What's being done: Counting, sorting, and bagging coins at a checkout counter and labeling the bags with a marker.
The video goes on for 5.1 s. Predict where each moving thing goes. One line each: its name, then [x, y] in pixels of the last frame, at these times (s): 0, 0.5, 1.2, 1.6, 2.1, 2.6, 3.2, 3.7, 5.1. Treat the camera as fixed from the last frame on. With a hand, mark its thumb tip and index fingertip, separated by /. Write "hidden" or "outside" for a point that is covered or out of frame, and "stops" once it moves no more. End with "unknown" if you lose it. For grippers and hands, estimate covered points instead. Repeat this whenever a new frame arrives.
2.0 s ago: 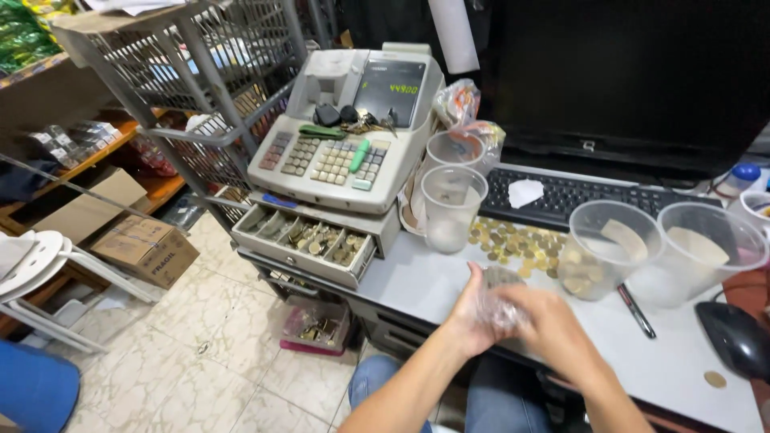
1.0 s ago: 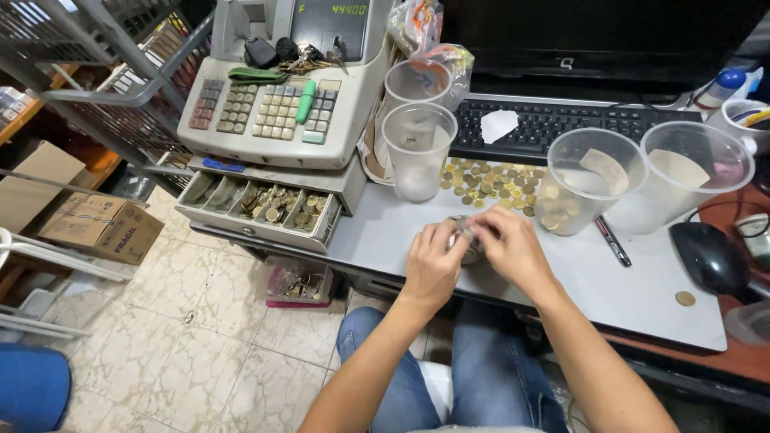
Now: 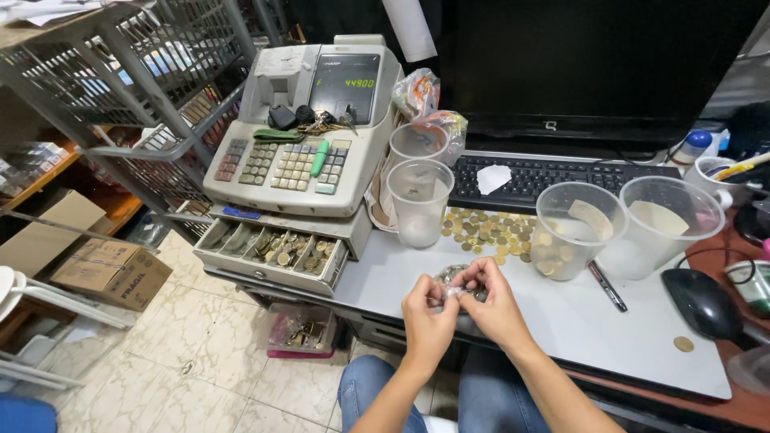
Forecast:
clear plastic bag of coins: [460, 284] [457, 284] [462, 286] [469, 292] [476, 291] [478, 298] [468, 289] stops
black marker: [608, 286] [608, 286] [608, 286] [608, 286] [608, 286] [608, 286] [630, 310] [505, 332] [521, 288]
black marker cap: hidden hidden hidden hidden hidden hidden [600, 275] [469, 334] hidden
left hand: [451, 294]/[435, 305] [453, 287]/[435, 289] [459, 267]/[444, 264] [457, 271]/[445, 270] [475, 275]/[471, 279] [473, 272]/[472, 281] [465, 247]/[471, 258] [479, 340]/[477, 322] [469, 241]/[458, 262]
right hand: [462, 297]/[470, 280] [462, 289]/[459, 283] [465, 265]/[461, 266] [472, 262]/[468, 265] [469, 248]/[466, 250] [550, 285]/[546, 281] [653, 334]/[647, 328] [519, 341]/[528, 318] [509, 292]/[512, 279]

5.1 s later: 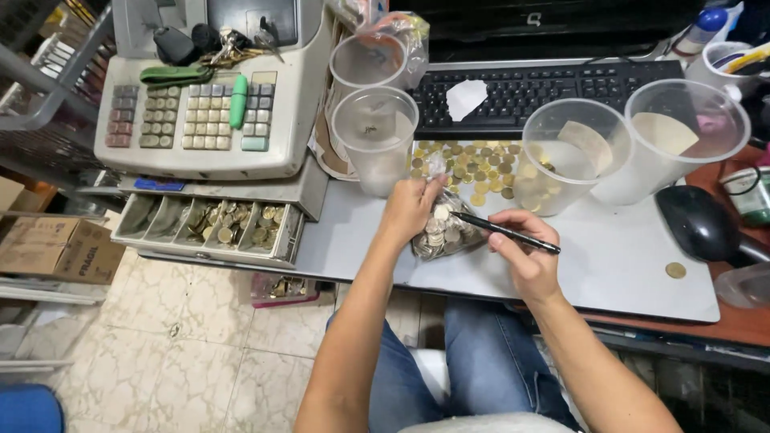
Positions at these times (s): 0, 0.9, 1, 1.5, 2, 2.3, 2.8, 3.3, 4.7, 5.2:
black marker: [505, 232] [481, 228] [488, 229] [518, 230] [517, 227] [523, 228] [510, 227] stops
left hand: [442, 179]/[433, 202] [450, 203]/[444, 204] [447, 205]/[445, 201] [435, 205]/[449, 194] [433, 202]/[452, 184] stops
right hand: [492, 236]/[494, 221] [466, 232]/[461, 219] [472, 231]/[467, 217] [484, 227]/[488, 212] [489, 224]/[488, 213] [495, 224]/[499, 217] [482, 229]/[487, 221] [483, 223]/[487, 220] stops

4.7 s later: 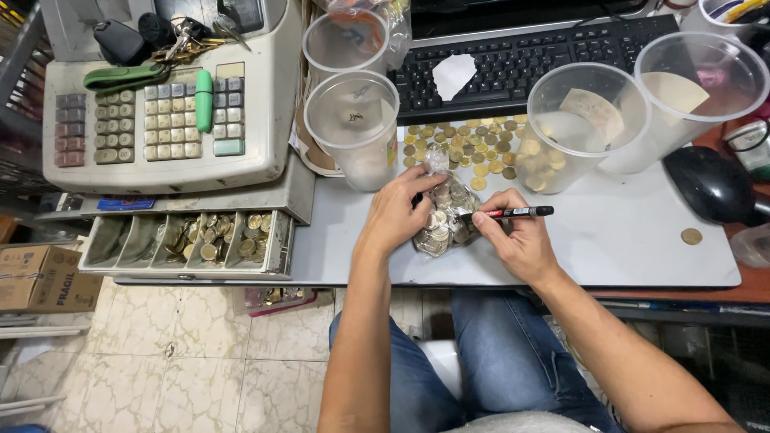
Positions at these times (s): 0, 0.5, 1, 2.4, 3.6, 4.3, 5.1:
black marker: [508, 213] [511, 212] [509, 210] [532, 197] [530, 176] [508, 187] [511, 191]
black marker cap: [416, 200] [416, 200] [418, 199] hidden [387, 181] [391, 191] [396, 189]
left hand: [425, 199]/[447, 178] [426, 197]/[447, 177] [425, 198]/[448, 177] [421, 196]/[435, 186] [409, 181]/[417, 191] [411, 181]/[416, 190] [419, 183]/[415, 196]
right hand: [477, 213]/[482, 210] [481, 211]/[486, 212] [478, 211]/[485, 209] [508, 194]/[508, 198] [489, 179]/[493, 188] [481, 188]/[483, 190] [488, 192]/[486, 200]

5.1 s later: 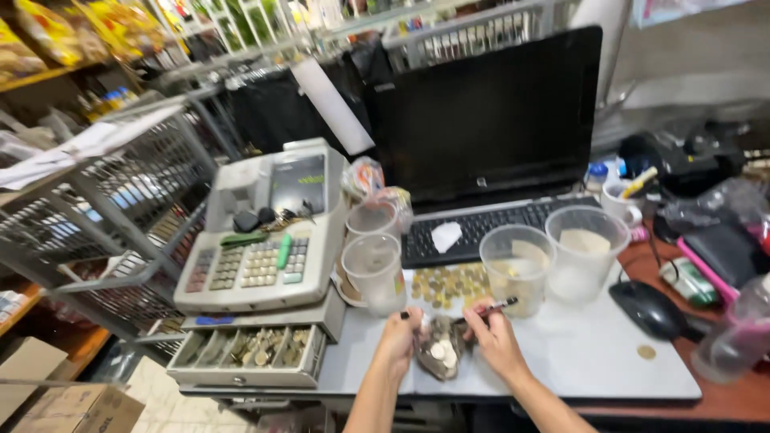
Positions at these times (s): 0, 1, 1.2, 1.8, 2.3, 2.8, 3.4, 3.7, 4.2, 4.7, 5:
clear plastic bag of coins: [440, 346] [442, 359] [443, 359] [438, 357] [436, 341] [443, 334] [447, 330] [446, 332] [436, 333] stops
black marker: [486, 312] [495, 317] [504, 317] [500, 312] [490, 312] [488, 314] [487, 312] [489, 312] [486, 327] [474, 335] [473, 333]
black marker cap: [404, 315] [408, 314] [412, 310] [429, 315] [409, 316] stops
right hand: [468, 311]/[469, 319] [477, 314]/[479, 320] [485, 314]/[485, 321] [482, 310]/[482, 315] [471, 308]/[469, 309] [469, 313]/[470, 321] [467, 311]/[469, 319] [471, 311]/[472, 319] [463, 329]/[465, 335] [453, 336]/[455, 342] [451, 334]/[453, 339]

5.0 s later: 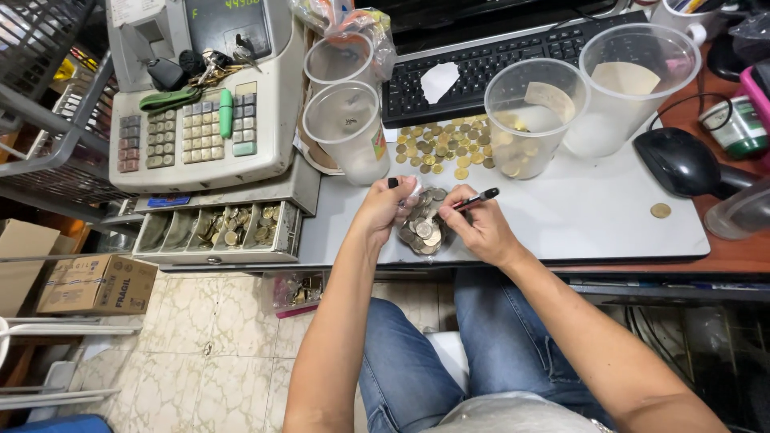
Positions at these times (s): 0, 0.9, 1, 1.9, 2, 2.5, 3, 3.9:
clear plastic bag of coins: [423, 223] [433, 220] [431, 221] [427, 213] [423, 209] [408, 216] [408, 216] [428, 206]
black marker: [468, 202] [482, 186] [481, 189] [498, 182] [497, 182] [497, 193] [495, 212] [578, 197]
black marker cap: [392, 183] [392, 182] [393, 183] [395, 168] [390, 164] [409, 195] [443, 214] [574, 162]
left hand: [416, 177]/[417, 188] [415, 178]/[417, 188] [415, 178]/[417, 188] [420, 169]/[416, 181] [413, 168]/[412, 177] [414, 196]/[435, 175] [435, 213]/[469, 199] [402, 170]/[401, 177]
right hand: [442, 205]/[444, 210] [456, 188]/[458, 197] [454, 190]/[456, 198] [474, 176]/[473, 186] [474, 178]/[471, 186] [465, 193]/[462, 187] [458, 213]/[457, 208] [605, 216]/[577, 178]

